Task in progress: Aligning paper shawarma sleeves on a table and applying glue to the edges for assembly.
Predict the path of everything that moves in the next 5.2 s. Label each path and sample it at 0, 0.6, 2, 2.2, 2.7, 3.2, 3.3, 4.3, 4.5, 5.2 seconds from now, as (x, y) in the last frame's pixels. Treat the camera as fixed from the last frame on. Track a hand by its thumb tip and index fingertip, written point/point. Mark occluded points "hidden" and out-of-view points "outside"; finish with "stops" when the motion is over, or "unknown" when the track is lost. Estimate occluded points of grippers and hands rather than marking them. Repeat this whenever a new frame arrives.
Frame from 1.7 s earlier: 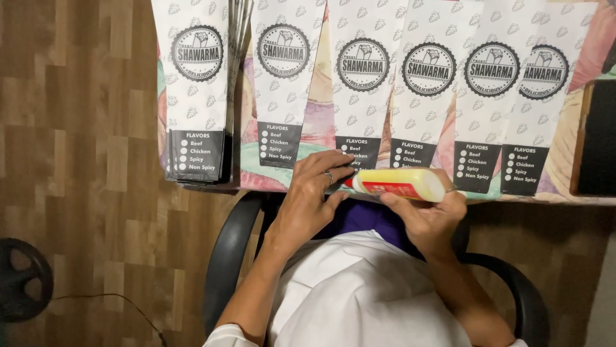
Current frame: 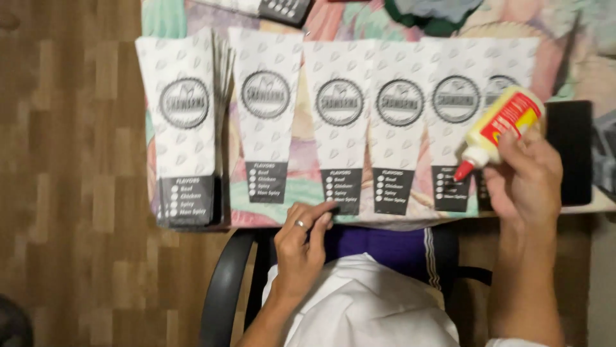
yellow glue bottle with red cap: (502, 126) (523, 10) hidden hidden hidden hidden hidden hidden hidden hidden
left hand: (326, 214)/(334, 204) (378, 227)/(364, 245) (496, 206)/(482, 213) (487, 207)/(480, 212) (479, 211)/(487, 207) (482, 209)/(488, 196) (482, 210)/(492, 194) (469, 217)/(472, 208) (458, 216)/(463, 204) (456, 212)/(445, 216)
right hand: (501, 131)/(499, 116) outside (521, 204)/(522, 207) (517, 204)/(529, 208) (522, 198)/(534, 197) (522, 198)/(531, 196) (525, 198)/(532, 195) (503, 212)/(509, 199) (474, 217)/(479, 204) (478, 211)/(478, 212)

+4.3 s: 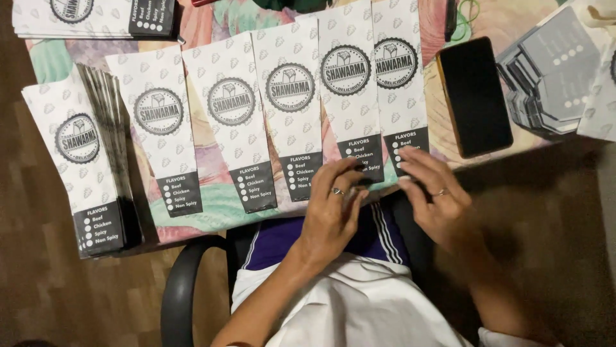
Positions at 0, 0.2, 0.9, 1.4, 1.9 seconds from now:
left hand: (368, 189)/(362, 180) (363, 189)/(358, 177) (361, 186)/(353, 192) (359, 184)/(352, 190) (368, 178)/(356, 174)
right hand: (396, 177)/(397, 163) (376, 187)/(374, 174) (378, 180)/(379, 181) (373, 173)/(387, 181) (373, 172)/(383, 176)

